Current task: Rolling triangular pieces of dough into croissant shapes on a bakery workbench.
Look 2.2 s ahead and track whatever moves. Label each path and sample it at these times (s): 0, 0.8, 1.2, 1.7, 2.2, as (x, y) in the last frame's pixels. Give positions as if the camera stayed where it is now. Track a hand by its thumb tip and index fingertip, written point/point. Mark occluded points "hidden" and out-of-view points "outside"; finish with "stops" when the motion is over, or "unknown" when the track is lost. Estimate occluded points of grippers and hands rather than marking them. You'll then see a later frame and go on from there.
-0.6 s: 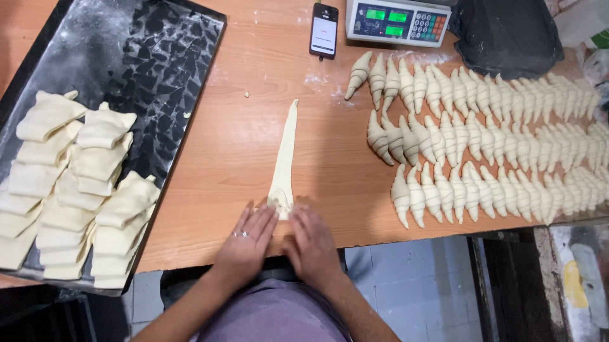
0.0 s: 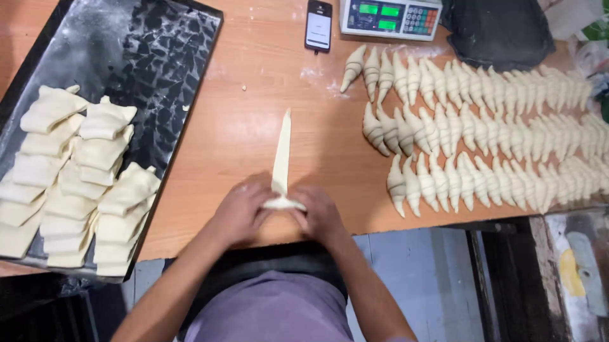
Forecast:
triangular piece of croissant dough: (282, 188) (282, 195) (283, 167) (286, 199) (281, 189)
left hand: (271, 211)/(275, 195) (278, 213)/(278, 196) (281, 181)/(272, 142) (270, 227)/(276, 199) (275, 202)/(274, 179)
right hand: (290, 211)/(293, 194) (290, 214)/(292, 197) (277, 181)/(293, 147) (290, 225)/(294, 202) (283, 204)/(289, 177)

